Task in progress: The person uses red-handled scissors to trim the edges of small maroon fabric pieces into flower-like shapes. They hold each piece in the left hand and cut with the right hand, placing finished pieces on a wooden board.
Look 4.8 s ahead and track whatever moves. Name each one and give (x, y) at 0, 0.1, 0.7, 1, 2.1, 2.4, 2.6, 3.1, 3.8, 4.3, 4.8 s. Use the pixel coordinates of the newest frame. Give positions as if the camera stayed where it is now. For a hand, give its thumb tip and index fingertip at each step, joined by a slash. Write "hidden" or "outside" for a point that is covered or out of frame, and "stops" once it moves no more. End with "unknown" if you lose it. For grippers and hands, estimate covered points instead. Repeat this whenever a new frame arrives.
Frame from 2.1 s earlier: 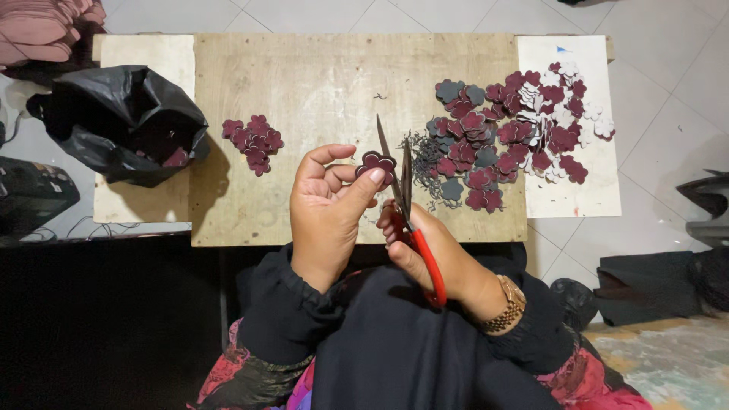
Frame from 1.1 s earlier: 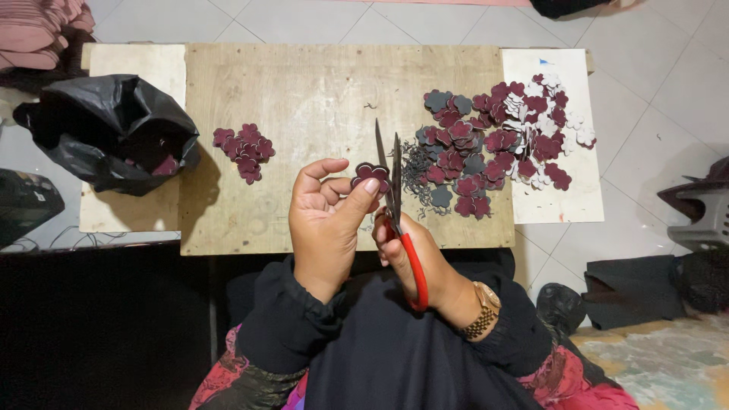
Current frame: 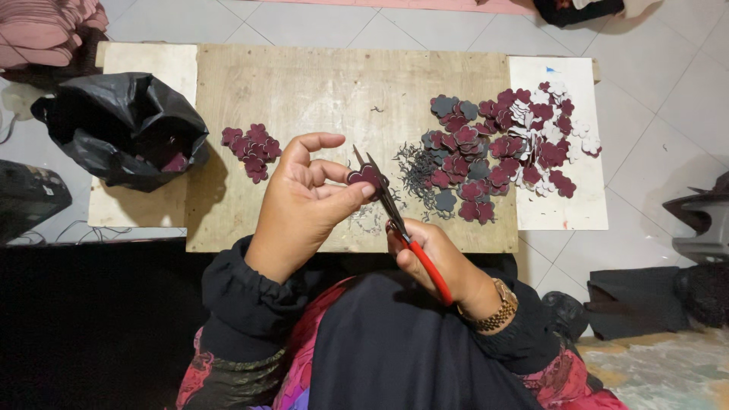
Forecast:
maroon fabric flower piece: (364, 181) (365, 182) (369, 185) (372, 188) (376, 183) (371, 186) (370, 185) (376, 186) (383, 199) (383, 211) (383, 207)
left hand: (364, 189)/(341, 141) (359, 189)/(336, 139) (362, 193)/(337, 140) (366, 196)/(343, 144) (370, 194)/(343, 158) (366, 194)/(337, 149) (363, 193)/(334, 144) (368, 191)/(340, 147) (379, 207)/(355, 167) (380, 214)/(372, 201) (374, 207)/(372, 201)
right hand: (402, 258)/(398, 253) (401, 258)/(400, 256) (413, 264)/(386, 255) (405, 267)/(393, 254) (405, 258)/(392, 249) (402, 261)/(396, 253) (403, 260)/(397, 253) (404, 260)/(391, 252) (406, 266)/(383, 251) (403, 268)/(376, 245) (405, 269)/(382, 255)

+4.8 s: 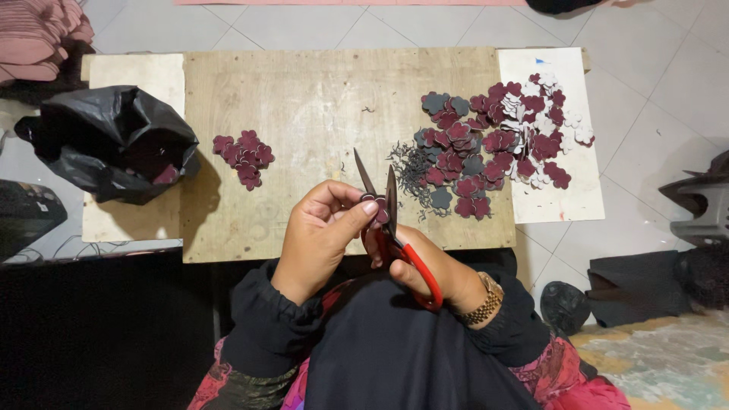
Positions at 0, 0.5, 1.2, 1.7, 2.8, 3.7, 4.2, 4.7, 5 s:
maroon fabric flower piece: (375, 208) (376, 207) (376, 212) (380, 220) (380, 211) (375, 213) (364, 210) (352, 202) (350, 198)
left hand: (366, 209)/(363, 202) (369, 205)/(366, 201) (369, 211)/(367, 203) (376, 220)/(370, 213) (376, 213)/(372, 213) (367, 211)/(367, 208) (357, 211)/(357, 204) (355, 203)/(354, 190) (350, 204)/(342, 180)
right hand: (399, 270)/(377, 257) (394, 267)/(376, 256) (401, 276)/(373, 252) (398, 272)/(364, 235) (401, 265)/(369, 242) (396, 265)/(374, 251) (390, 255)/(381, 251) (389, 262)/(368, 244) (383, 267)/(367, 247)

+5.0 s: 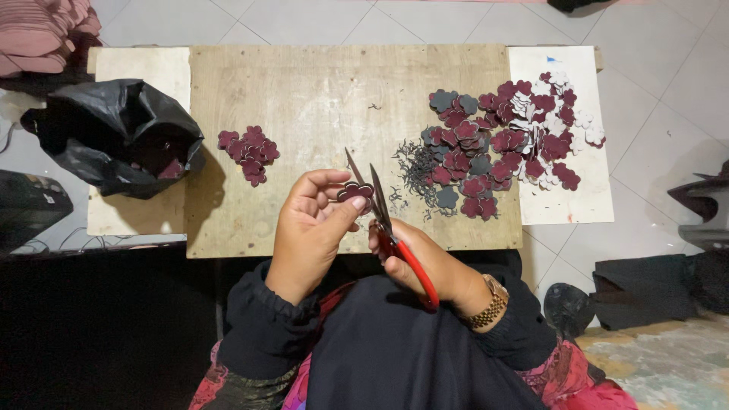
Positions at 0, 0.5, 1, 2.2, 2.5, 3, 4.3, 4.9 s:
maroon fabric flower piece: (357, 196) (359, 195) (351, 192) (365, 204) (364, 211) (368, 213) (384, 208) (382, 207)
left hand: (357, 202)/(349, 177) (359, 202)/(339, 183) (353, 203)/(330, 179) (362, 211)/(340, 188) (364, 217)/(343, 188) (366, 219)/(356, 200) (379, 211)/(375, 214) (375, 210)/(371, 210)
right hand: (390, 266)/(372, 245) (391, 263)/(374, 246) (393, 264)/(386, 256) (398, 269)/(379, 255) (402, 279)/(366, 250) (400, 280)/(373, 252) (398, 262)/(370, 224) (402, 260)/(379, 244)

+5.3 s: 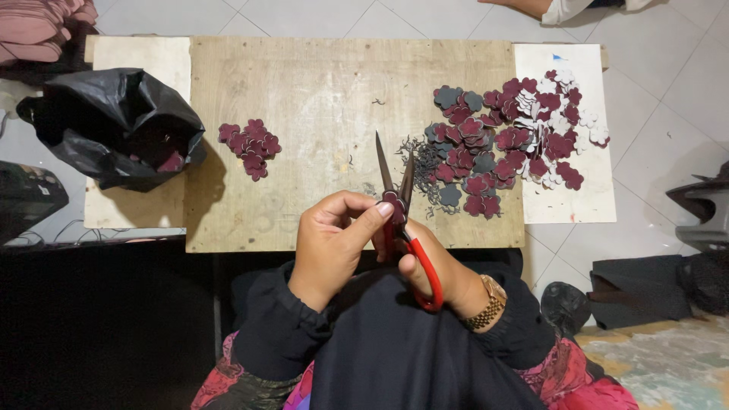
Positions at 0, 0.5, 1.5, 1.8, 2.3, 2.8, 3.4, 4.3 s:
red-handled scissors: (401, 223) (402, 220) (399, 220) (396, 218) (392, 223) (381, 231) stops
maroon fabric flower piece: (392, 206) (390, 203) (383, 201) (376, 199) (357, 196) (346, 198) (352, 200) (352, 194)
left hand: (382, 212)/(382, 214) (381, 208)/(379, 208) (374, 205)/(369, 205) (369, 203)/(362, 196) (353, 199)/(355, 189) (352, 201)/(334, 176) (356, 205)/(336, 178) (351, 201)/(333, 171)
right hand: (410, 266)/(374, 238) (408, 259)/(387, 245) (401, 257)/(388, 244) (403, 250)/(389, 244) (399, 260)/(373, 244) (389, 272)/(367, 245) (392, 264)/(380, 250) (394, 270)/(372, 248)

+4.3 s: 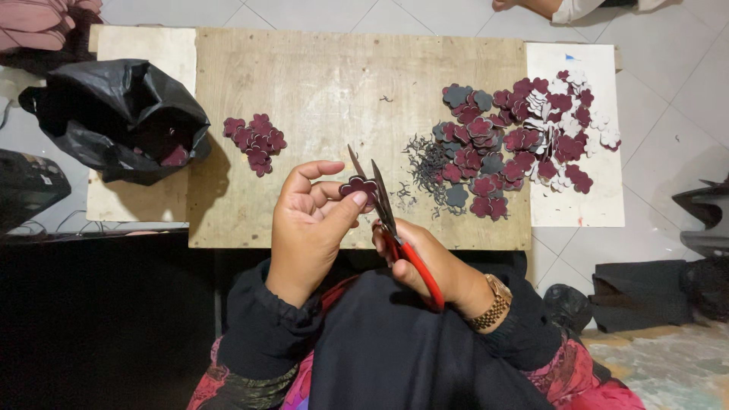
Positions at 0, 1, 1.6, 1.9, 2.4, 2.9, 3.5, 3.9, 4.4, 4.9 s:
red-handled scissors: (390, 225) (386, 227) (385, 229) (387, 228) (400, 230) (397, 225) (401, 221) (396, 225) (399, 214) (395, 223)
maroon fabric flower piece: (359, 191) (355, 196) (356, 199) (364, 202) (382, 205) (383, 208) (381, 207) (382, 208) (379, 204) (356, 199)
left hand: (358, 198)/(340, 168) (353, 204)/(330, 173) (352, 205)/(326, 175) (360, 208)/(342, 183) (372, 210)/(370, 209) (379, 213)/(375, 214) (371, 206)/(373, 200) (372, 207)/(373, 202) (370, 202)/(370, 197) (360, 203)/(365, 191)
right hand: (400, 271)/(377, 247) (398, 270)/(391, 258) (397, 273)/(378, 258) (398, 273)/(381, 254) (419, 268)/(373, 242) (406, 265)/(381, 247) (413, 255)/(386, 247) (410, 265)/(383, 252) (398, 240)/(387, 243) (397, 264)/(381, 249)

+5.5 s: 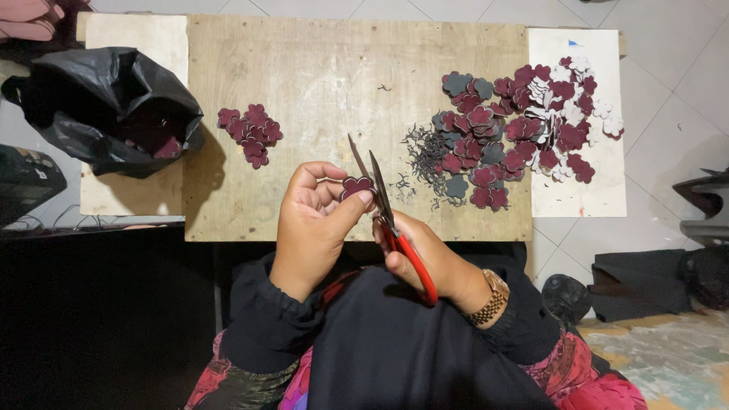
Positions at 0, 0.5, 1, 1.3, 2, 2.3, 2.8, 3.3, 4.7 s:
maroon fabric flower piece: (358, 191) (355, 193) (350, 188) (351, 187) (364, 190) (364, 193) (370, 200) (371, 209) (377, 198)
left hand: (364, 197)/(346, 174) (360, 195)/(353, 188) (352, 194)/(343, 183) (344, 188)/(348, 176) (358, 192)/(357, 183) (362, 195)/(362, 186) (369, 203)/(366, 193) (374, 209)/(370, 206) (374, 198)/(370, 191)
right hand: (393, 263)/(369, 228) (396, 261)/(384, 245) (393, 260)/(389, 249) (397, 260)/(379, 245) (397, 268)/(366, 227) (395, 266)/(364, 225) (403, 264)/(368, 229) (406, 271)/(365, 232) (399, 253)/(384, 240)

